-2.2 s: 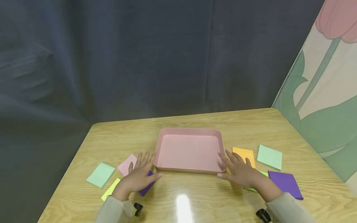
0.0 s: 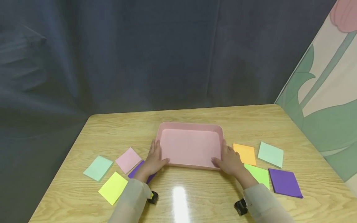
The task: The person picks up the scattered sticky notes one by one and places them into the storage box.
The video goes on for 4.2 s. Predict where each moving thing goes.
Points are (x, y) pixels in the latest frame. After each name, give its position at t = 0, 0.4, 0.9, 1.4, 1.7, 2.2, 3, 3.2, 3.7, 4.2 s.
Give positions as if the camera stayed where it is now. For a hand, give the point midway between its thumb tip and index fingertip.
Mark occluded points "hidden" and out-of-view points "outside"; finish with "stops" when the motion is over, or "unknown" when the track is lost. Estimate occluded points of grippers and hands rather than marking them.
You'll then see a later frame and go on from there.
pink storage tray: (190, 146) (190, 148) (192, 156) (193, 166) (193, 172) stops
left hand: (168, 149) (169, 155) (171, 165) (173, 178) (170, 181) (147, 174) (150, 174) (152, 176) (152, 179) (146, 168)
right hand: (223, 149) (223, 152) (226, 159) (229, 168) (231, 172) stops

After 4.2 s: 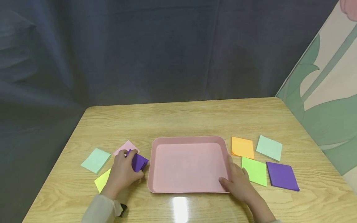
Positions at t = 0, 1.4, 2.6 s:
purple sticky note pad: (137, 161) (172, 160) (166, 154)
left hand: (143, 162) (181, 163) (150, 141)

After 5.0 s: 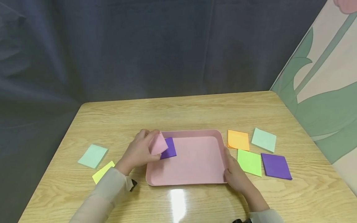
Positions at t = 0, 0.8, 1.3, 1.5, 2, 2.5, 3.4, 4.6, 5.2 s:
pink sticky note pad: (157, 144) (164, 144) (165, 146) (165, 146) (166, 147) (166, 149) stops
left hand: (164, 143) (171, 144) (172, 146) (173, 145) (174, 146) (174, 148) (173, 148) (125, 150) (115, 158)

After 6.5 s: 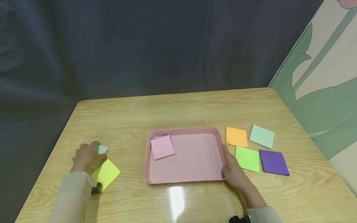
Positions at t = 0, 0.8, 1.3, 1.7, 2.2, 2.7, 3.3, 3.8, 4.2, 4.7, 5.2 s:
mint green sticky note pad: (96, 152) (120, 137) (142, 137) (161, 141) (165, 146) stops
left hand: (108, 150) (129, 138) (152, 139) (173, 143) (177, 149) (176, 151) (172, 147) (164, 149) (149, 147) (131, 157) (125, 164)

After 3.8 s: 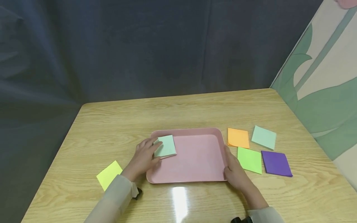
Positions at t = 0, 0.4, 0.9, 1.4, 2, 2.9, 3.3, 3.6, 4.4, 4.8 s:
yellow sticky note pad: (111, 176) (111, 176) (111, 176) (114, 174) (116, 171) (121, 174) (122, 172) (127, 166) (146, 148) (155, 147)
left hand: (165, 150) (151, 148) (133, 158) (127, 165) (124, 165) (132, 167) (134, 165) (138, 158) (157, 148) (166, 146)

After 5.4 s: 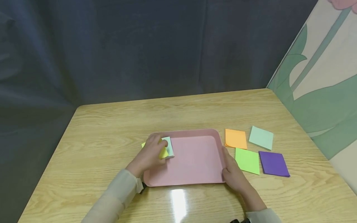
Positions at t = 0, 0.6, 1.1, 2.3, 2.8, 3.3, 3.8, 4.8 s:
left hand: (170, 154) (173, 157) (174, 158) (160, 155) (153, 155) stops

